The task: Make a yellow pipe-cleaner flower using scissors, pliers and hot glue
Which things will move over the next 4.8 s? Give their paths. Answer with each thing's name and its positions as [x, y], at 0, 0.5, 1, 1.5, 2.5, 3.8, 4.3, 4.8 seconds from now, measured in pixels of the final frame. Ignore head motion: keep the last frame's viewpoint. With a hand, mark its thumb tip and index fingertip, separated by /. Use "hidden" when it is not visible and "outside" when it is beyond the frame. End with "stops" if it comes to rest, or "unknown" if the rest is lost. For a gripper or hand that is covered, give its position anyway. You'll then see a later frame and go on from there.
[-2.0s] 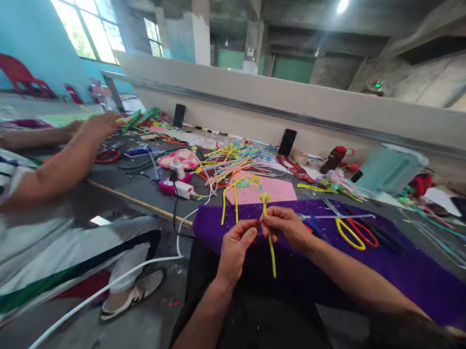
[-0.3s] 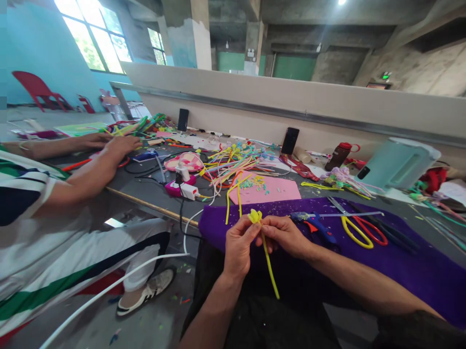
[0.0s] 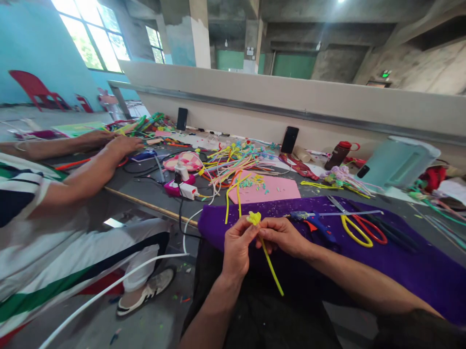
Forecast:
yellow pipe-cleaner flower: [254, 219] [234, 215] [218, 209] [246, 217] [274, 226] [272, 218] [271, 217] [261, 211]
scissors with red and yellow handles: [355, 223] [355, 223] [355, 223] [355, 223] [355, 223] [354, 214] [422, 228] hidden
left hand: [259, 226]/[260, 225] [242, 221]/[241, 219] [225, 216]/[227, 218] [247, 226]/[244, 226] [274, 235]/[269, 235] [274, 225]/[268, 224] [272, 225]/[265, 226] [266, 220]/[263, 223]
right hand: [260, 232]/[258, 238] [255, 251]/[257, 255] [276, 285]/[274, 289] [284, 274]/[282, 277] [313, 276]/[312, 280] [362, 216]/[362, 210] [417, 180]/[417, 195] unknown

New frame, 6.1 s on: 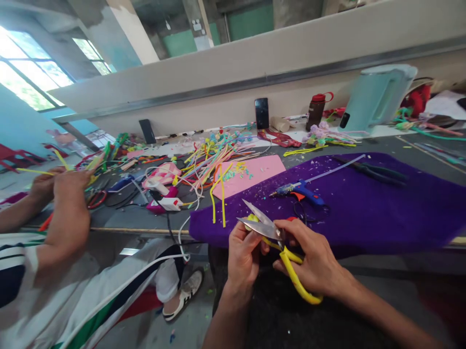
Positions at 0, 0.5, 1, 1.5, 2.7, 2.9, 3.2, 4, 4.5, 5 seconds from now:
yellow pipe-cleaner flower: [251, 221] [251, 221] [251, 222] [249, 223] [243, 221] [244, 223] [244, 225] [245, 228] [243, 228] [242, 226]
scissors with red and yellow handles: [282, 247] [281, 244] [282, 245] [283, 244] [270, 247] [269, 249] [269, 248] [274, 248] stops
left hand: [262, 230]/[260, 229] [262, 230]/[259, 230] [263, 230]/[260, 230] [263, 228]/[259, 229] [257, 226]/[254, 226] [257, 229]/[254, 228] [259, 231]/[255, 232] [258, 233]/[252, 234] [256, 233]/[248, 232] [254, 234]/[247, 231]

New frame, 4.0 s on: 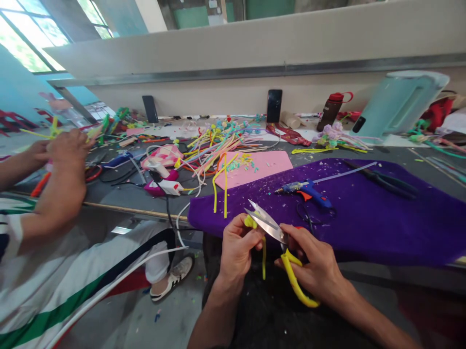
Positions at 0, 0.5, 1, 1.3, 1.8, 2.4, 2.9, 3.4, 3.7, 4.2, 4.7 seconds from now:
yellow pipe-cleaner flower: [250, 222] [248, 221] [247, 219] [246, 218] [244, 218] [244, 219] [254, 223] [263, 220] [248, 217] [249, 222] [251, 226]
scissors with red and yellow handles: [284, 246] [284, 246] [285, 246] [287, 248] [288, 253] [283, 253] [294, 240] [289, 232] [297, 246] [281, 255] [283, 257]
left hand: [265, 228]/[256, 229] [261, 228]/[253, 226] [259, 229]/[251, 225] [258, 227]/[251, 224] [259, 225]/[253, 223] [260, 225]/[254, 224] [271, 233]/[265, 232] [273, 231]/[273, 227] [261, 224]/[259, 222] [261, 229]/[258, 232] [264, 235]/[260, 233]
right hand: [281, 261]/[283, 229] [282, 259]/[281, 229] [285, 256]/[282, 228] [286, 258]/[282, 230] [286, 267]/[283, 234] [284, 267]/[280, 235] [281, 253]/[284, 225] [277, 247]/[277, 224] [284, 263]/[285, 228] [280, 271]/[277, 235] [281, 271]/[277, 236]

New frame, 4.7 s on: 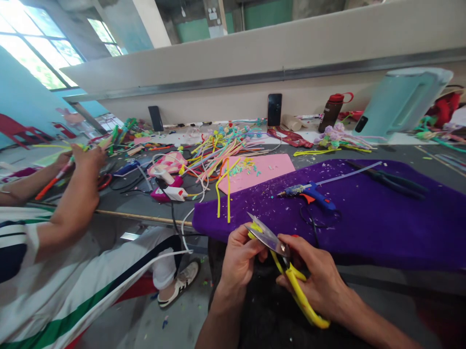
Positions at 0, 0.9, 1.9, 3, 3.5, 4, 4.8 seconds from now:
yellow pipe-cleaner flower: [254, 231] [253, 233] [252, 236] stops
left hand: [267, 239]/[263, 238] [267, 240]/[264, 239] [266, 245]/[264, 241] [268, 248]/[265, 243] [268, 252]/[267, 243] [268, 251]/[267, 246] [267, 251]/[266, 247]
right hand: [286, 276]/[280, 240] [283, 277]/[280, 244] [289, 275]/[279, 242] [288, 283]/[277, 249] [286, 282]/[276, 251] [296, 283]/[280, 250] [289, 281]/[278, 251]

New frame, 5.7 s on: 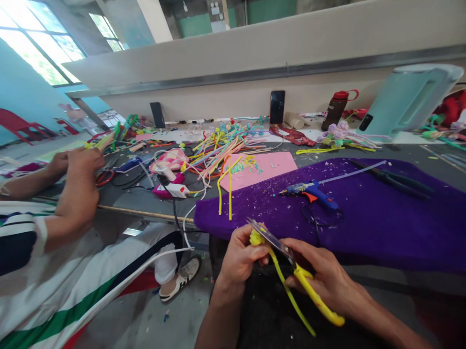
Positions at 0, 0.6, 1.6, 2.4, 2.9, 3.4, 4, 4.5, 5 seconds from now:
yellow pipe-cleaner flower: [256, 238] [247, 222] [254, 227] [255, 228] [254, 226] [249, 225] [247, 223] [248, 224] [250, 226]
scissors with red and yellow handles: [294, 265] [314, 256] [289, 258] [289, 257] [298, 257] [291, 261] [300, 258] [293, 263] [288, 262]
left hand: [270, 250]/[269, 243] [258, 229]/[258, 231] [267, 237]/[269, 239] [268, 239]/[269, 240] [264, 236]/[265, 234] [261, 236]/[259, 233] [259, 230]/[258, 231] [259, 237]/[259, 233] [263, 237]/[264, 233]
right hand: [290, 278]/[280, 248] [306, 267]/[299, 234] [287, 268]/[283, 240] [288, 269]/[283, 241] [293, 271]/[288, 241] [294, 271]/[287, 242] [297, 271]/[288, 243] [290, 276]/[284, 245] [286, 275]/[281, 245]

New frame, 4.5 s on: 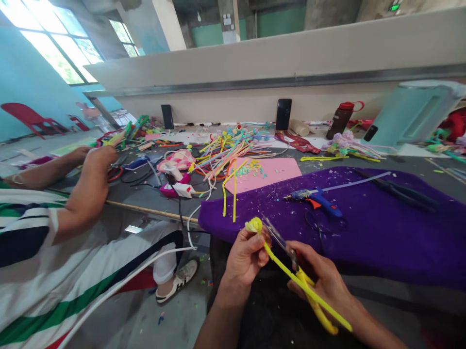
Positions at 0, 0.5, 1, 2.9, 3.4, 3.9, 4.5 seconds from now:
yellow pipe-cleaner flower: [254, 226] [256, 227] [256, 228] hidden [249, 212] [258, 217] [277, 223]
scissors with red and yellow handles: [296, 268] [292, 266] [292, 265] [415, 215] [416, 215] [418, 221] [423, 232]
right hand: [293, 281]/[288, 249] [289, 279]/[285, 249] [291, 275]/[286, 248] [394, 234]/[392, 202] [418, 220]/[416, 204] unknown

